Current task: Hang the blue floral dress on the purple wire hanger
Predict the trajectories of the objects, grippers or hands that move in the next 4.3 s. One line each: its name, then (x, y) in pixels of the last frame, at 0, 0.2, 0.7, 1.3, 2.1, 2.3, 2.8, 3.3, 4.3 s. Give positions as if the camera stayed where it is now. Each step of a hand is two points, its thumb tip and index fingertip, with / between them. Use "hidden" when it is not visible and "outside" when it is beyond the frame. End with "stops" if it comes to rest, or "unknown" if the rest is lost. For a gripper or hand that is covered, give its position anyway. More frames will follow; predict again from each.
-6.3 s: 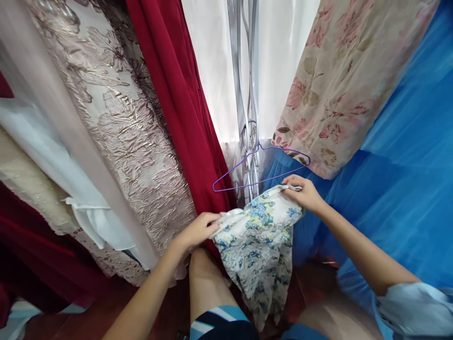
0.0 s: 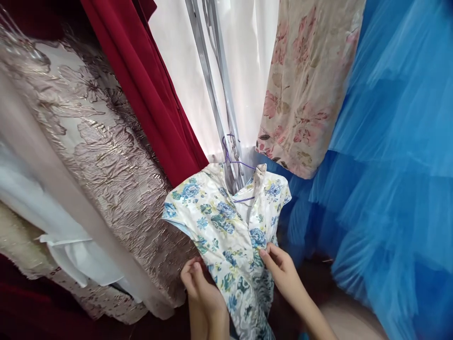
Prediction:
blue floral dress: (232, 236) (241, 235) (250, 223) (243, 221) (249, 228) (246, 227) (236, 216) (261, 234) (257, 256)
left hand: (210, 255)/(208, 245) (233, 247)/(231, 242) (258, 238)/(260, 247) (258, 225)/(261, 236) (239, 182)/(241, 190) (233, 185)/(236, 186) (185, 165)/(178, 162) (217, 214)/(214, 213) (204, 247)/(206, 251)
right hand: (262, 250)/(270, 264) (265, 256)/(274, 270) (274, 257)/(283, 271) (259, 245)/(265, 254) (251, 202)/(247, 207) (237, 183)/(236, 191) (246, 206)/(250, 213) (258, 256)/(259, 258) (266, 200)/(265, 199)

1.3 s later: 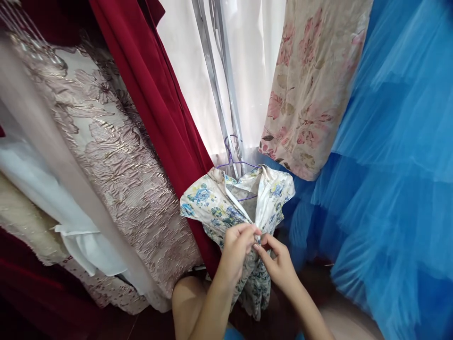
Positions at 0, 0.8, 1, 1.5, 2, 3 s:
blue floral dress: (242, 222) (248, 229) (244, 228) (235, 216) (260, 236) (255, 258)
left hand: (256, 227)/(259, 237) (239, 184)/(241, 191) (233, 186)/(236, 187) (187, 165)/(180, 162) (217, 214)/(214, 213) (204, 245)/(205, 250)
right hand: (257, 247)/(263, 255) (250, 204)/(246, 208) (236, 184)/(236, 192) (246, 207)/(250, 214) (257, 257)/(257, 259) (266, 201)/(265, 200)

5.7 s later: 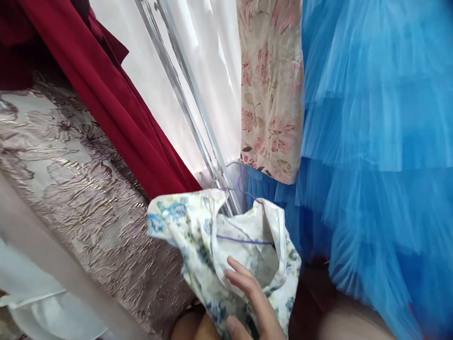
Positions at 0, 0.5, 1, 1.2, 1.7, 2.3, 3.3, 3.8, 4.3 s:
blue floral dress: (226, 264) (232, 262) (237, 253) (236, 250) (232, 252) (242, 241) (238, 243) (236, 226) (260, 235)
right hand: (226, 331)/(224, 278) (265, 300)/(259, 292) (253, 273)/(252, 268) (255, 270)/(257, 265) (257, 269)/(261, 278) (258, 272)/(266, 287) (236, 198)/(240, 204) (245, 223)/(252, 228) (252, 265)/(246, 248)

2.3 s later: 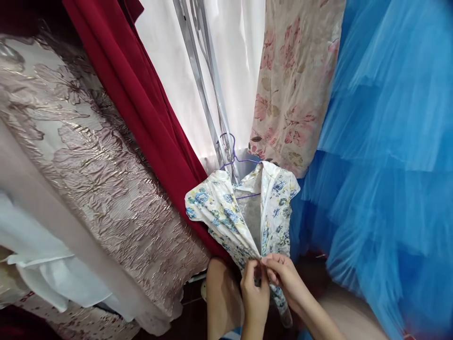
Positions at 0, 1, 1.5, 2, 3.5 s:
blue floral dress: (246, 227) (246, 227) (243, 211) (264, 223) (240, 240)
left hand: (263, 269)/(265, 271) (242, 184)/(243, 181) (185, 174)/(188, 174) (233, 214)/(236, 218) (184, 202)/(188, 205)
right hand: (262, 256)/(268, 270) (247, 183)/(251, 190) (252, 209)/(258, 215) (254, 251)/(249, 234) (259, 182)/(256, 184)

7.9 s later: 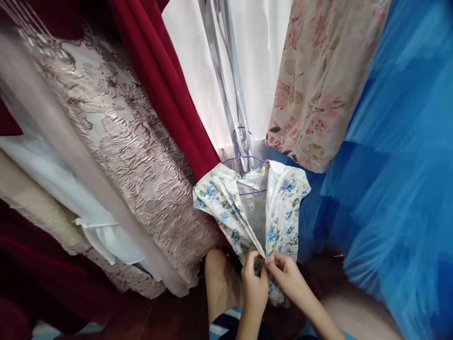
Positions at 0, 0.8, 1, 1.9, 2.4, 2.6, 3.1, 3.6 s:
blue floral dress: (253, 219) (252, 207) (254, 208) (253, 212) (239, 204) (251, 210) (272, 262) (271, 250)
left hand: (264, 264)/(264, 258) (272, 266)/(275, 265) (272, 267)/(274, 265) (242, 174)/(244, 178) (175, 177)/(181, 183) (206, 193)/(205, 201) (266, 222)/(270, 222) (218, 252)/(223, 257)
right hand: (266, 260)/(273, 272) (246, 177)/(250, 183) (244, 173)/(245, 179) (250, 184)/(256, 189) (256, 218)/(261, 223) (257, 235)/(260, 239) (261, 238)/(263, 245) (291, 198)/(290, 192)

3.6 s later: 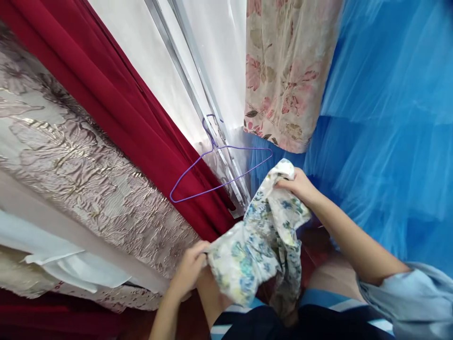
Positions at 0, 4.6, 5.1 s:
blue floral dress: (260, 241) (243, 216) (249, 213)
left hand: (208, 254)/(214, 258) (214, 237)/(232, 221) (244, 233)/(236, 224)
right hand: (273, 185)/(272, 178) (260, 232)/(265, 241) (265, 234)/(271, 250)

